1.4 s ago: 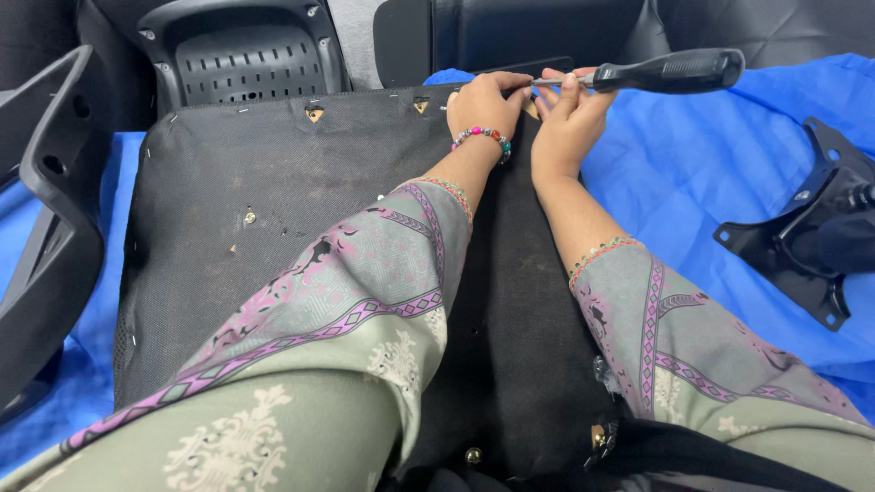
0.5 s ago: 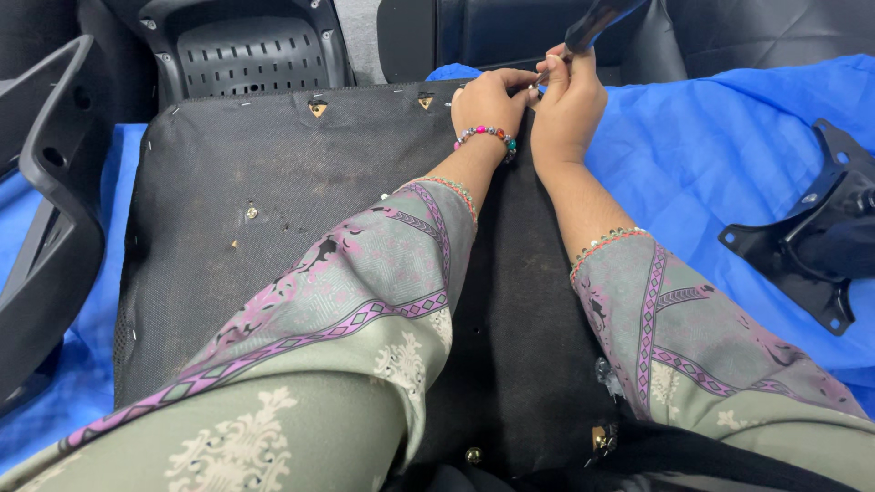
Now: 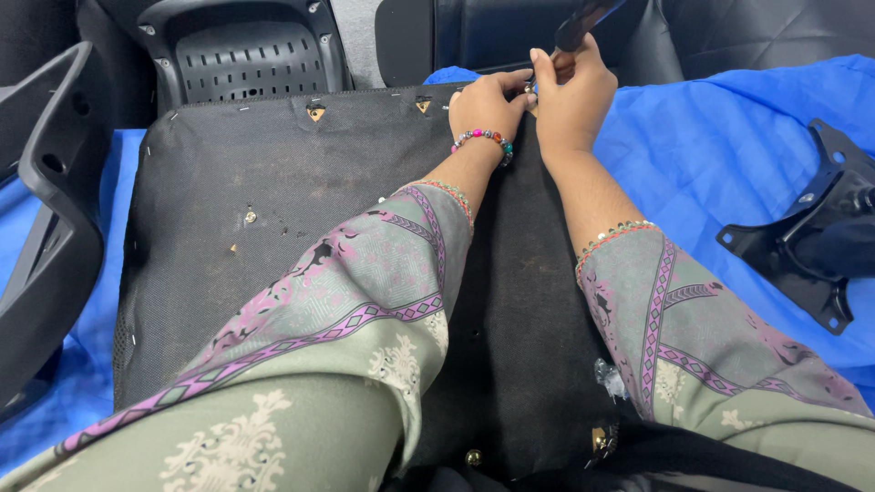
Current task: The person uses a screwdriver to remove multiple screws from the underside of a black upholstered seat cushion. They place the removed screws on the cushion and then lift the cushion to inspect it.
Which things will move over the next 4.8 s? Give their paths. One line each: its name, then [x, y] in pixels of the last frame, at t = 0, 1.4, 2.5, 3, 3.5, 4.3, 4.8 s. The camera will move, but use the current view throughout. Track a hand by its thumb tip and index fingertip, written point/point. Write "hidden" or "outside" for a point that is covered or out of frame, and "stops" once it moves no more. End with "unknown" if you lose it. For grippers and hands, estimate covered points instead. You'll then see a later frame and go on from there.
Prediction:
black-handled screwdriver: [574, 30] [651, 85] [677, 61] [675, 58] [634, 84] [602, 81] [512, 189]
bolt with round metal nut: [532, 90] [542, 66] [551, 62] [546, 64] [545, 64] [539, 68] [521, 73]
left hand: [532, 95]/[532, 77] [546, 67]/[539, 61] [563, 69]/[544, 68] [560, 75]/[545, 44] [553, 66]/[535, 66] [541, 73]/[546, 59] [500, 106]/[499, 68]
right hand: [537, 52]/[552, 56] [623, 37]/[628, 50] [624, 31]/[605, 55] [622, 33]/[602, 57] [622, 36]/[614, 57] [590, 32]/[589, 33] [518, 158]/[518, 149]

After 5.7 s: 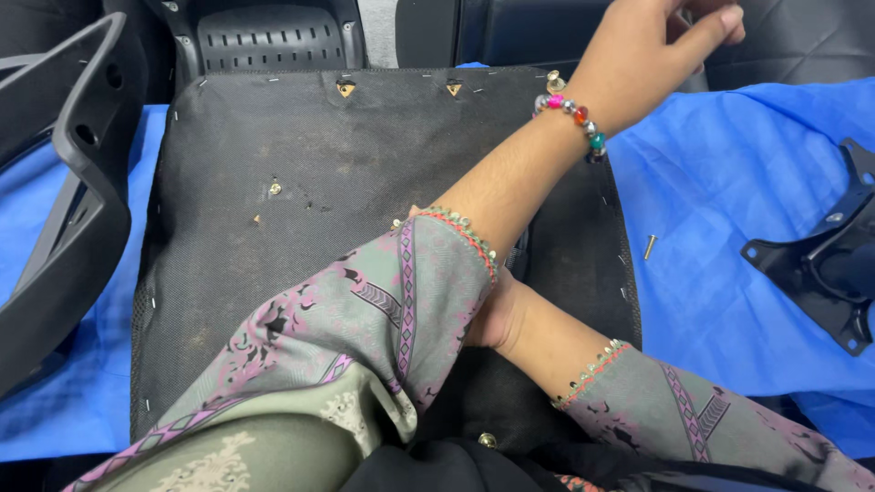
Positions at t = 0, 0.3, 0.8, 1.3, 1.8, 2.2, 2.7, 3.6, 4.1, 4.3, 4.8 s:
left hand: [734, 19]/[736, 14] [806, 142]/[839, 117] [598, 233]/[614, 218] [393, 309]/[345, 190] [408, 300]/[374, 204] [408, 291]/[371, 200] [420, 277]/[390, 196] [422, 272]/[383, 196] stops
right hand: [427, 214]/[384, 242] [408, 248]/[378, 275] [426, 225]/[415, 212] [380, 275]/[383, 213] [543, 105]/[547, 89] [545, 80]/[545, 59] [549, 71]/[555, 72] [553, 75]/[559, 72] [551, 73]/[571, 84] [546, 77]/[571, 84] [576, 83]/[589, 69]

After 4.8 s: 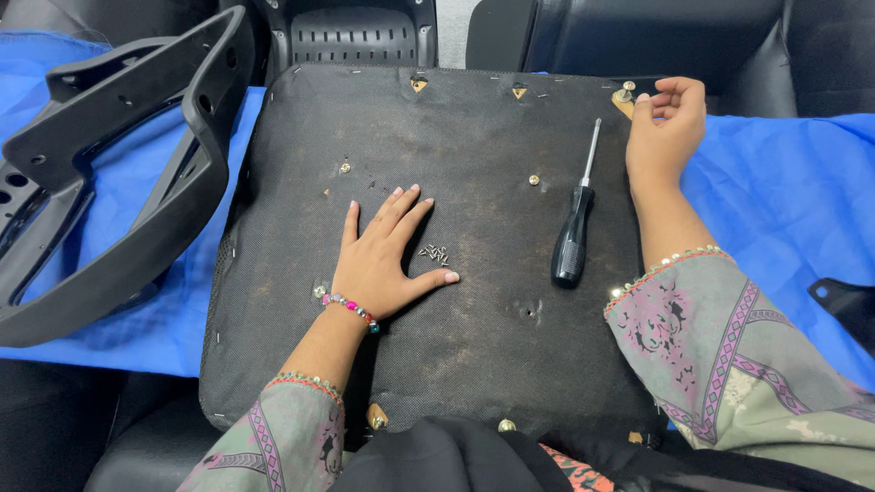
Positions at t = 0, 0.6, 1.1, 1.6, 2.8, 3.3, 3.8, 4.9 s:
black-handled screwdriver: [581, 202] [573, 205] [656, 170] [696, 201] [768, 308] [778, 319] [784, 357] [784, 357]
left hand: [456, 282]/[425, 200] [456, 279]/[425, 197] [448, 265]/[423, 195] [417, 238]/[389, 189] [451, 285]/[452, 244] [347, 299]/[332, 269] [280, 364]/[227, 361] [237, 379]/[218, 359]
right hand: [644, 97]/[661, 84] [584, 173]/[576, 169] [616, 137]/[616, 136] [699, 142]/[677, 154] [787, 311]/[792, 299] [805, 336]/[811, 330] [697, 247]/[725, 228] [636, 220]/[630, 232]

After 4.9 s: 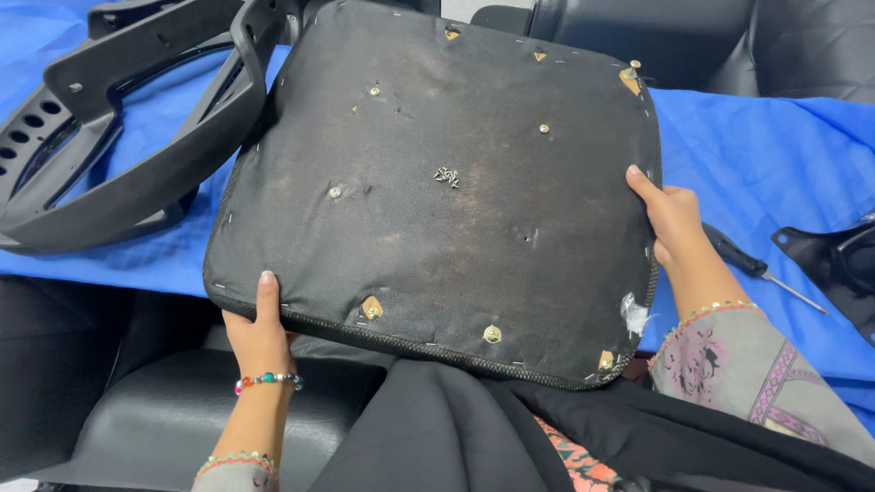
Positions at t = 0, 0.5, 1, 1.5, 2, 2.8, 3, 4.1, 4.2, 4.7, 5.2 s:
black-handled screwdriver: [755, 268] [755, 268] [755, 268] [755, 268] [755, 268] [755, 268] [755, 268] [755, 268] [797, 326] [779, 306] [779, 285]
left hand: [264, 277]/[241, 267] [259, 215]/[245, 206] [273, 196]/[261, 206] [305, 229]/[264, 239] [378, 281]/[386, 299] [370, 295]/[356, 261] [370, 269]/[360, 236] [377, 269]/[337, 269] [376, 270]/[341, 276] [375, 271]/[350, 281] [369, 285]/[339, 285]
right hand: [634, 171]/[626, 189] [661, 233]/[649, 241] [664, 233]/[651, 243] [680, 218]/[660, 228] [695, 206]/[664, 211] [680, 362]/[670, 328] [671, 377]/[669, 339] [773, 311]/[779, 333] [765, 295]/[798, 321] [744, 296]/[787, 300] [779, 303]/[809, 291]

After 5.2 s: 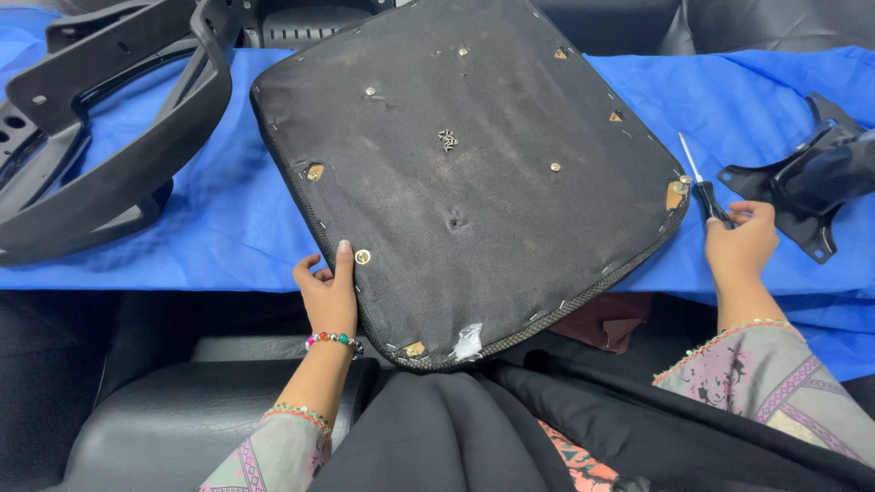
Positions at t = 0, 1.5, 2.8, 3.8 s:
left hand: [348, 246]/[319, 257] [326, 237]/[303, 222] [528, 270]/[531, 243] [615, 297]/[609, 283]
right hand: [714, 223]/[736, 208] [639, 183]/[624, 198] [613, 243]/[634, 246] [622, 225]/[624, 229]

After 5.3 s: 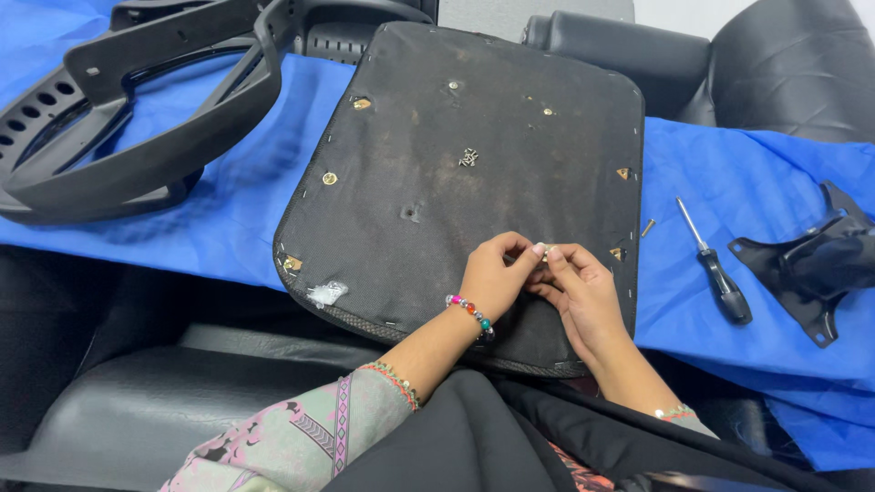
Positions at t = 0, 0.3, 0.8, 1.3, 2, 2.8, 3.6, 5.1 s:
bolt with round metal nut: [544, 253] [543, 251] [504, 260] [538, 257] [521, 241] stops
left hand: [542, 246]/[534, 253] [536, 245]/[534, 252] [502, 244]/[493, 256] [518, 303]/[508, 245] [313, 259]/[285, 245] [353, 252]/[349, 266] [307, 231]/[292, 217] [298, 137]/[277, 140]
right hand: [553, 251]/[541, 256] [550, 249]/[547, 257] [515, 259]/[510, 247] [547, 245]/[544, 236] [646, 212]/[664, 208] [636, 150]/[625, 171] [641, 151]/[613, 158] [610, 260]/[595, 259]

